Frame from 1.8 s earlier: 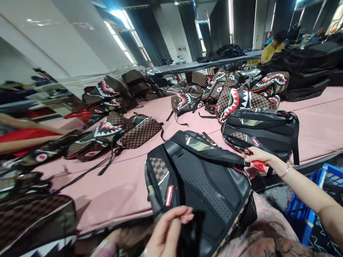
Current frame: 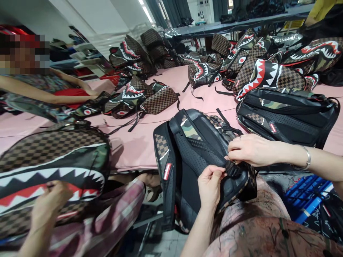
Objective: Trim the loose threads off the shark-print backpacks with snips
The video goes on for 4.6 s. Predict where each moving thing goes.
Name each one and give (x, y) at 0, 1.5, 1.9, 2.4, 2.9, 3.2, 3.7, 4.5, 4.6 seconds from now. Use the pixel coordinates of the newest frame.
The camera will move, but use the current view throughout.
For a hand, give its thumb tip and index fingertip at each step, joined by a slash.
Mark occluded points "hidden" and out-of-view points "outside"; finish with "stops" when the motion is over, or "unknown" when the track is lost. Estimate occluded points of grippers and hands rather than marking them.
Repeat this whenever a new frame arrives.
red-handled thread snips: (230, 156) (214, 148) (211, 150) (239, 163) (236, 157) (243, 156) (238, 153) (232, 145) (233, 146)
left hand: (221, 169)/(222, 171) (200, 158)/(201, 160) (201, 160)/(201, 161) (206, 155)/(199, 154) (221, 152)/(216, 157) (220, 153)/(219, 148) (222, 152)/(222, 147) (228, 152)/(228, 148) (229, 151)/(229, 148)
right hand: (234, 161)/(231, 161) (214, 151)/(212, 148) (213, 149)/(212, 151) (235, 177)/(232, 167) (237, 164)/(234, 168) (241, 162)/(239, 154) (236, 152)/(236, 150) (233, 142)/(235, 152) (231, 141)/(235, 152)

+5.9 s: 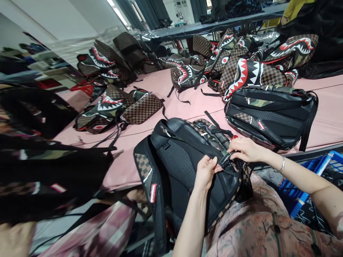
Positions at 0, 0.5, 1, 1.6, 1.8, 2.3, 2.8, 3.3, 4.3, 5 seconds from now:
red-handled thread snips: (234, 144) (234, 144) (232, 147) (234, 147) (232, 149) (235, 147) (234, 146) (232, 156) (236, 152) (234, 155)
right hand: (230, 158)/(230, 155) (232, 158)/(231, 154) (231, 164)/(230, 160) (233, 161)/(232, 157) (231, 163)/(230, 159) (233, 158)/(232, 156) (230, 158)/(231, 158) (228, 158)/(229, 161) (234, 164)/(236, 162) (227, 152)/(225, 151)

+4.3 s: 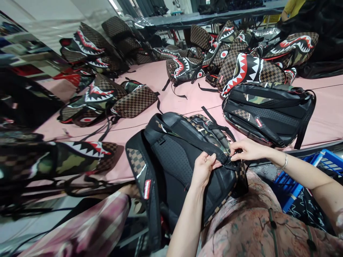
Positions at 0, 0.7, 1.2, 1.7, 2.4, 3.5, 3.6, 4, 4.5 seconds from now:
black checkered camo backpack: (185, 174) (188, 178) (188, 178) (187, 182) (187, 182) (183, 180) (183, 181) (185, 181) (187, 180)
red-handled thread snips: (234, 148) (232, 151) (233, 166) (257, 171) (241, 168) (218, 162) (219, 163) (220, 164) (229, 150)
left hand: (219, 155)/(217, 151) (217, 155)/(217, 153) (205, 165)/(202, 169) (249, 183)/(259, 179) (159, 173)/(165, 170) (205, 171)/(206, 168) (201, 172)/(206, 170) (208, 172)/(212, 167) (208, 173)/(209, 166)
right hand: (231, 160)/(234, 159) (225, 148)/(223, 148) (232, 174)/(229, 170) (249, 169)/(251, 171) (234, 161)/(241, 166) (217, 167)/(214, 164) (218, 165)/(215, 162) (207, 158)/(216, 162) (224, 162)/(221, 159)

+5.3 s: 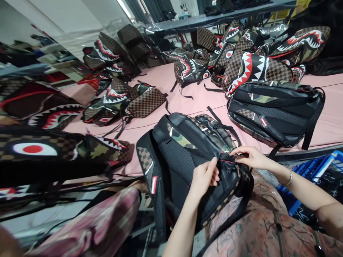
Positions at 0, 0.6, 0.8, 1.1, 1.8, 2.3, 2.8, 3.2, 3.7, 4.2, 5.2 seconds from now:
red-handled thread snips: (240, 155) (226, 154) (225, 156) (224, 156) (224, 165) (227, 162) (236, 150) (233, 150) (231, 147) (228, 162) (226, 155)
left hand: (216, 159)/(218, 174) (203, 159)/(205, 165) (199, 157)/(201, 163) (205, 156)/(201, 159) (213, 165)/(215, 166) (210, 157)/(215, 161) (226, 162)/(223, 160) (229, 163)/(225, 161) (227, 161)/(223, 160) (215, 151)/(209, 162) (219, 158)/(217, 158)
right hand: (235, 160)/(230, 155) (223, 156)/(221, 158) (218, 163)/(222, 158) (219, 158)/(220, 158) (222, 162)/(218, 167) (225, 162)/(221, 162) (235, 153)/(233, 151) (231, 155)/(232, 153) (228, 149)/(231, 151) (225, 162)/(222, 163) (218, 161)/(222, 157)

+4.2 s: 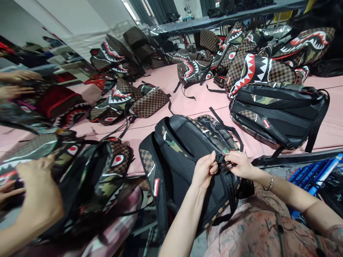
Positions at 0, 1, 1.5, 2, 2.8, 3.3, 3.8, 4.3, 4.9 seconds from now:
black checkered camo backpack: (195, 173) (196, 173) (197, 175) (204, 169) (218, 162) (215, 166) (214, 164) stops
red-handled thread snips: (230, 163) (229, 156) (228, 159) hidden hidden (207, 202) (205, 206) (206, 205) (202, 199)
left hand: (217, 152)/(212, 163) (221, 159)/(219, 159) (218, 160)/(221, 159) (174, 227)/(166, 224) (170, 215)/(167, 205) (170, 210)/(158, 211) (182, 213)/(182, 207) (172, 208)/(179, 214) (182, 211)/(184, 206)
right hand: (227, 163)/(225, 164) (220, 162)/(225, 158) (217, 165)/(222, 160) (247, 141)/(252, 136) unknown

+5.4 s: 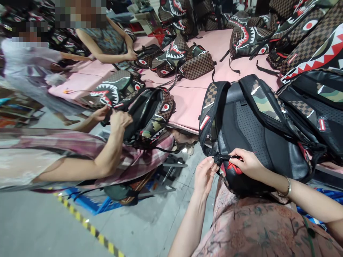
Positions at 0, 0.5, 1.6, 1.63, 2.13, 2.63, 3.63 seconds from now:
red-handled thread snips: (234, 164) (235, 164) (231, 156) (231, 156) (228, 173) (224, 170) (226, 171)
left hand: (214, 159)/(215, 162) (217, 162)/(217, 160) (215, 158)/(209, 167) (215, 158)/(209, 167) (213, 164)/(212, 165) (193, 164)/(191, 155) (163, 182)/(173, 168)
right hand: (231, 159)/(229, 160) (232, 160)/(229, 162) (229, 160)/(226, 158) (229, 160)/(226, 158) (216, 169)/(218, 166) (214, 165)/(222, 161) (217, 163)/(220, 159)

